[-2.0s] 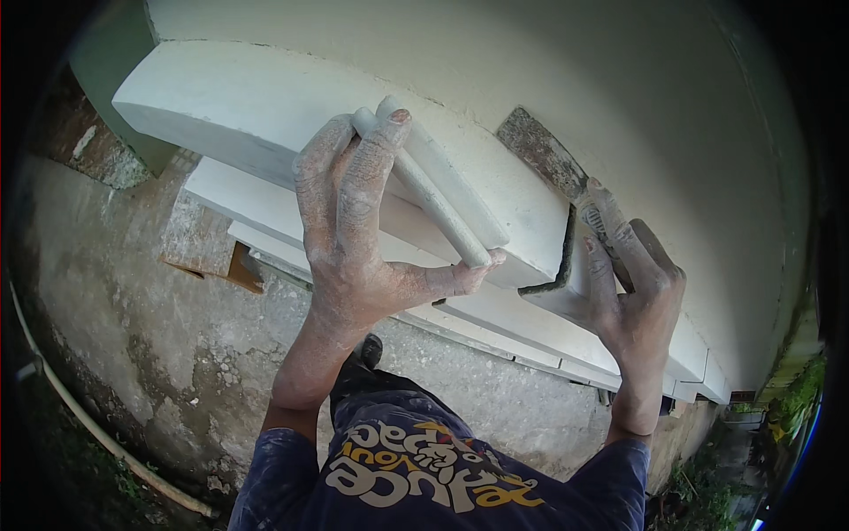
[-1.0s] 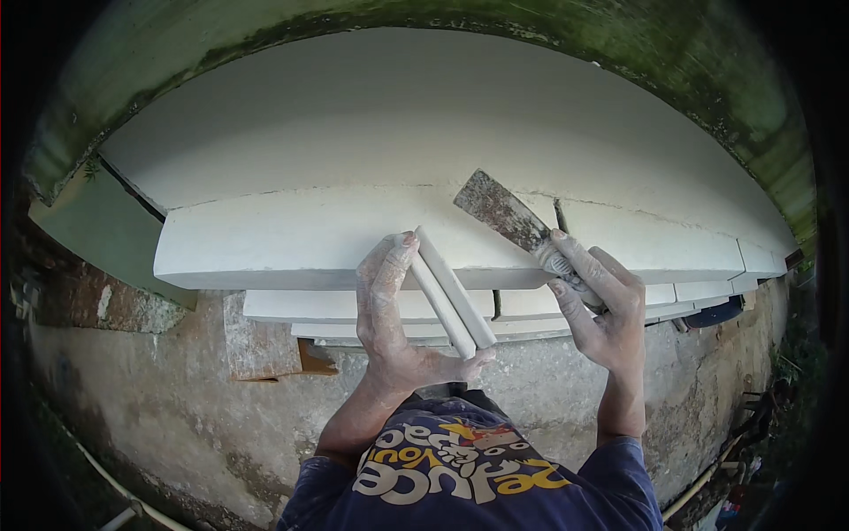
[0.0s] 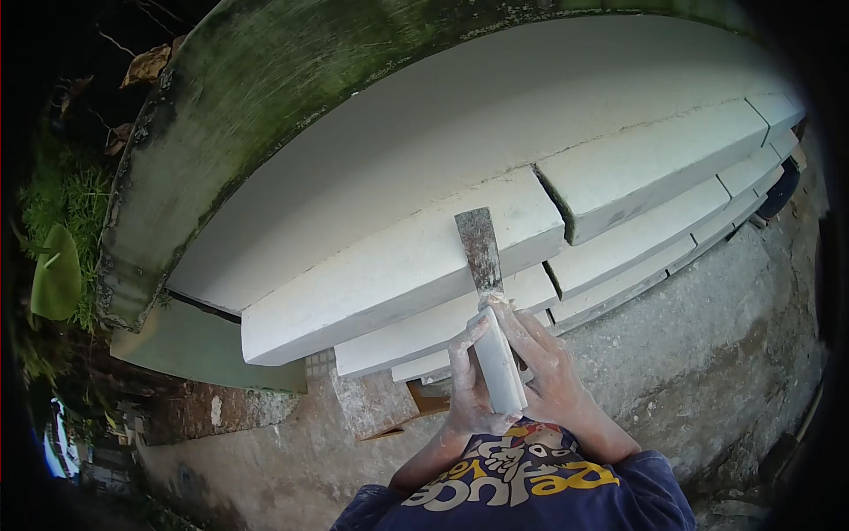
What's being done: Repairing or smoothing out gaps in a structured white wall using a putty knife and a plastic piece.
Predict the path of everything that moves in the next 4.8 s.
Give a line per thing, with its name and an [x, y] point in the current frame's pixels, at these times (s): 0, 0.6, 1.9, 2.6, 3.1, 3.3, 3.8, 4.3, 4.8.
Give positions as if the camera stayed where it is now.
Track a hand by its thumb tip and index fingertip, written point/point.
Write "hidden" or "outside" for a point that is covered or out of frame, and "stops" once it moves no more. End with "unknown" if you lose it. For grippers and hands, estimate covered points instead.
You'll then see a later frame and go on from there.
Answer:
rusty metal putty knife: [487, 280] [489, 263] [292, 280] [310, 281] [312, 283] [307, 284] [314, 277] [309, 276] [305, 277]
white folded plastic piece: [497, 361] [506, 336] [524, 126] [461, 167] [504, 140] [521, 137] [497, 150] [510, 147] [476, 159]
left hand: [526, 415]/[479, 317] [535, 379]/[501, 293] [297, 344]/[286, 293] [313, 345]/[308, 297] [314, 349]/[302, 303] [315, 351]/[304, 304] [327, 344]/[310, 301] [328, 344]/[311, 321] [315, 343]/[299, 298]
right hand: [501, 368]/[497, 302] [511, 389]/[500, 312] [496, 140]/[574, 112] [452, 180]/[502, 146] [478, 160]/[526, 140] [490, 159]/[533, 137] [479, 166]/[527, 135] [476, 164]/[535, 129] [472, 168]/[518, 141]

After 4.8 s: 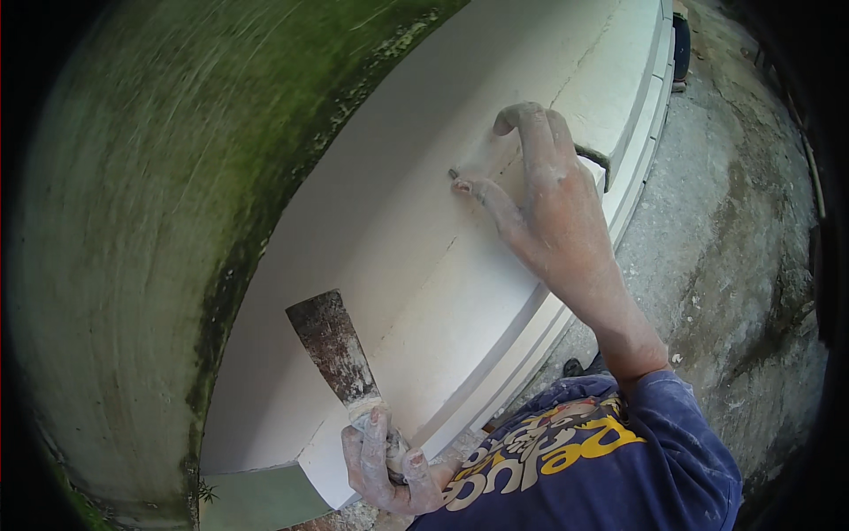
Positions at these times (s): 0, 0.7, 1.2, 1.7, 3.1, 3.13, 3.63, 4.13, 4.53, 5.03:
rusty metal putty knife: [356, 388] [330, 394] [341, 388] [338, 385] [353, 373] [355, 372] [351, 367] [553, 234] [600, 133] [625, 90]
white folded plastic piece: [480, 154] [468, 164] [525, 95] [474, 146] [516, 98] [504, 109] [511, 131] [575, 209] [585, 193] [600, 128]
left hand: [413, 452]/[361, 414] [397, 449]/[331, 414] [384, 442]/[320, 406] [411, 432]/[343, 399] [417, 421]/[360, 390] [417, 420]/[361, 389] [410, 406]/[365, 383] [608, 290]/[580, 259] [649, 186]/[638, 145] [666, 152]/[646, 97]
right hand: [480, 166]/[515, 113] [477, 164]/[503, 120] [508, 132]/[531, 98] [492, 147]/[505, 117] [496, 149]/[519, 108] [489, 157]/[514, 115] [502, 149]/[539, 92] [595, 187]/[576, 157] [653, 163]/[615, 162] [642, 110]/[617, 112]

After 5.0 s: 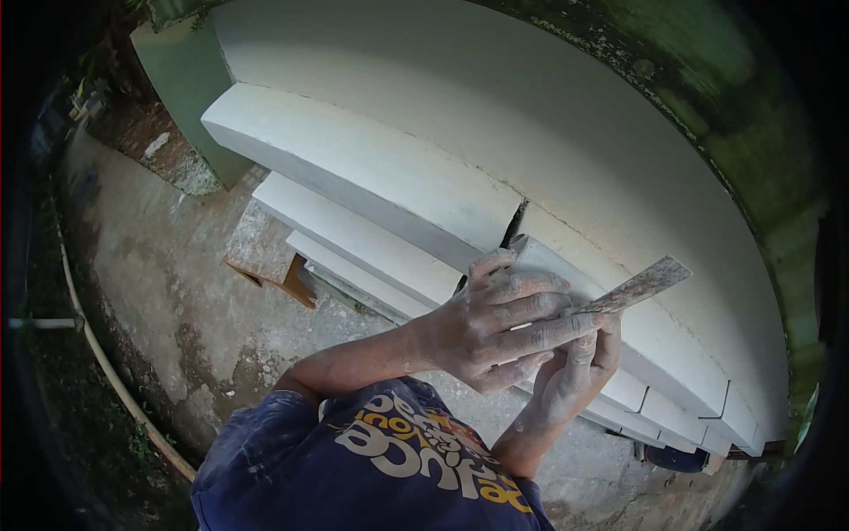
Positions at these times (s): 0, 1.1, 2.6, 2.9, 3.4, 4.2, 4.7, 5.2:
rusty metal putty knife: [600, 307] [719, 370] [727, 386] [707, 396] [731, 391] [542, 331] [528, 325] [530, 322]
white folded plastic piece: [550, 269] [576, 246] [438, 76] [520, 103] [407, 44] [444, 43] [421, 89] [494, 121]
left hand: [542, 356]/[591, 322] [564, 262]/[568, 228] [477, 87]/[406, 63] [522, 114]/[455, 75] [465, 92]/[434, 84] [495, 86]/[453, 58] [467, 114]/[398, 97] [511, 138]/[439, 96]
right hand: [581, 327]/[578, 304] [719, 385]/[714, 371] [729, 399]/[716, 387] [725, 393]/[712, 382] [732, 397]/[719, 390] [537, 350]/[541, 324] [529, 335]/[534, 313] [531, 336]/[535, 316]

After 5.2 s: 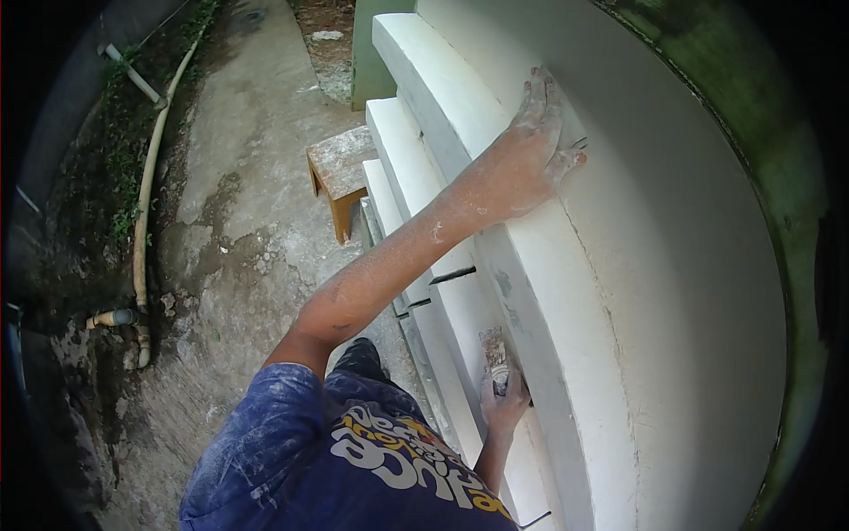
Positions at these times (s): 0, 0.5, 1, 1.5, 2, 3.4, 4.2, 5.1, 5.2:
rusty metal putty knife: [496, 362] [492, 361] [495, 357] [493, 355] [491, 355] [493, 357] [460, 387] [639, 346] [642, 344]
white folded plastic piece: [569, 127] [550, 127] [528, 114] [567, 187] [540, 128] [628, 221] [607, 155] [548, 156] [547, 161]
left hand: [574, 145]/[539, 88] [565, 147]/[523, 79] [549, 158]/[507, 100] [567, 195]/[543, 117] [554, 160]/[527, 94] [613, 258]/[625, 169] [587, 186]/[644, 127] [519, 203]/[584, 128] [517, 205]/[581, 134]
right hand: [487, 375]/[505, 360] [482, 373]/[502, 360] [486, 369]/[503, 357] [484, 368]/[501, 355] [484, 370]/[500, 356] [478, 370]/[496, 357] [460, 408]/[495, 378] [597, 362]/[658, 372] [596, 355]/[656, 364]

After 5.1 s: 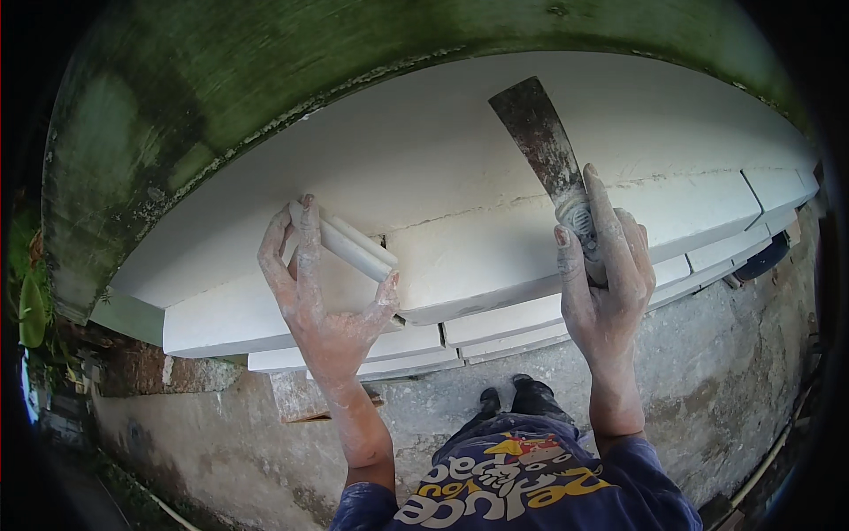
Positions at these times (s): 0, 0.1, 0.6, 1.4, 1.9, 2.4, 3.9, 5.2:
rusty metal putty knife: [562, 183] [561, 178] [548, 173] [539, 178] [532, 169] [520, 152] [522, 156] [514, 167]
white folded plastic piece: [345, 242] [350, 244] [354, 247] [359, 251] [358, 253] [365, 254] [361, 266] [363, 270]
left hand: [389, 277]/[319, 199] [391, 279]/[325, 203] [398, 287]/[339, 212] [400, 293]/[342, 213] [398, 301]/[339, 214] [400, 303]/[352, 219] [402, 314]/[341, 222] [400, 318]/[338, 229]
right hand: [567, 232]/[595, 170] [560, 230]/[585, 169] [542, 222]/[567, 161] [543, 228]/[559, 164] [535, 219]/[552, 153] [526, 212]/[545, 142] [509, 206]/[550, 146] [508, 217]/[543, 149]

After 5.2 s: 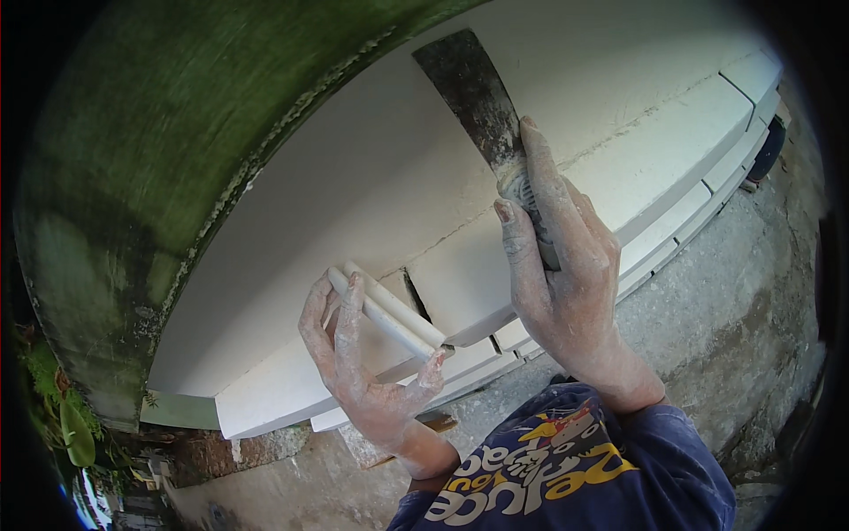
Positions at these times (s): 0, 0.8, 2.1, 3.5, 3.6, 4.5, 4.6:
rusty metal putty knife: [503, 154] [503, 140] [491, 123] [456, 146] [460, 143] [447, 139] [452, 148]
right hand: [516, 207]/[525, 124] [516, 190]/[525, 106] [498, 180]/[513, 96] [486, 196]/[475, 106] [492, 191]/[478, 98] [484, 188]/[459, 91] [483, 194]/[462, 96]

